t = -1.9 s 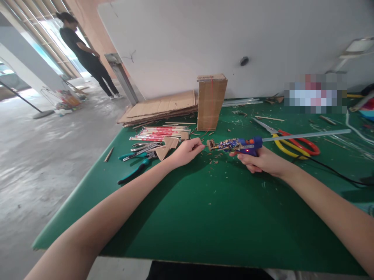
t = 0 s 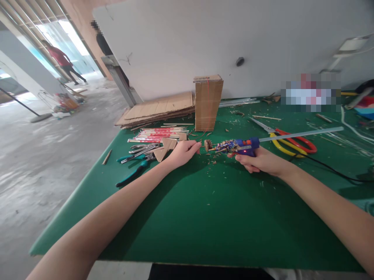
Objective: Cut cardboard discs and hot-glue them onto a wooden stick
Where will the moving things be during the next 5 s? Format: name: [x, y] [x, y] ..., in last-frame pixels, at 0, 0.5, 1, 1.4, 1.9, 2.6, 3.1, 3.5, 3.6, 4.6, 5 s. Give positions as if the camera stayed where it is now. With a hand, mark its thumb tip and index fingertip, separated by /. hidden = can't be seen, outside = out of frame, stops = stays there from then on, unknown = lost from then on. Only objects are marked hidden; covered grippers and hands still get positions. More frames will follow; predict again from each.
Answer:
left hand: [201, 144]/[197, 155] [202, 145]/[197, 156] [203, 147]/[196, 157] [201, 144]/[196, 155] [203, 149]/[197, 154] stops
right hand: [233, 158]/[229, 157] [234, 156]/[229, 155] [234, 156]/[228, 155] [232, 158]/[240, 162] [233, 157]/[229, 156] stops

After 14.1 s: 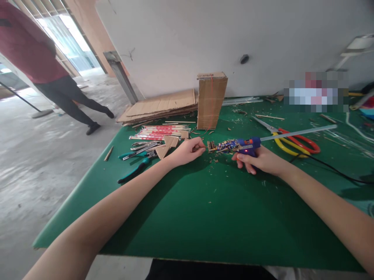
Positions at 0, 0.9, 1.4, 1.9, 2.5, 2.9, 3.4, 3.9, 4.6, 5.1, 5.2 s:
blue hot glue gun: [243, 145] [243, 145] [243, 146] [244, 145] [246, 144] [249, 141] [254, 132] [254, 135] [242, 140] stops
left hand: [205, 150]/[201, 151] [204, 145]/[206, 149] [204, 147]/[204, 151] [204, 148]/[203, 150] [203, 149]/[202, 149] [203, 149]/[203, 149] [204, 147]/[202, 148] [202, 146]/[202, 148] [204, 146]/[203, 151] [202, 143]/[199, 150] [202, 143]/[198, 150]
right hand: [235, 157]/[236, 161] [235, 156]/[235, 160] [235, 157]/[234, 161] [236, 155]/[234, 159] [236, 153]/[235, 157] [238, 150]/[236, 154] [243, 139]/[244, 143] [246, 142]/[246, 147] [239, 144]/[240, 155] stops

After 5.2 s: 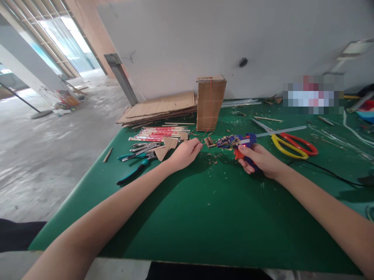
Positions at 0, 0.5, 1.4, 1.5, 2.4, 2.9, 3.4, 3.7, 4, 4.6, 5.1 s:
blue hot glue gun: [241, 142] [240, 143] [252, 128] stops
wooden stick with cardboard discs: [209, 142] [207, 139] [206, 136] [207, 136] [200, 138] [225, 168] [229, 177] [227, 179] stops
left hand: [201, 145]/[197, 152] [199, 141]/[198, 151] [196, 141]/[199, 143] [197, 141]/[201, 143] [192, 136]/[193, 138] [217, 161]/[213, 166] [221, 169]/[216, 174] [218, 171]/[213, 175] [218, 172]/[213, 175] [218, 171]/[212, 175] [216, 171]/[209, 175]
right hand: [236, 147]/[241, 157] [235, 147]/[240, 158] [247, 136]/[250, 132] [246, 137]/[249, 133] [254, 143]/[267, 150] [233, 188]/[220, 158] [233, 191]/[225, 176] [234, 191]/[224, 179] [233, 189]/[224, 180] [231, 188]/[224, 180] [235, 194]/[220, 179]

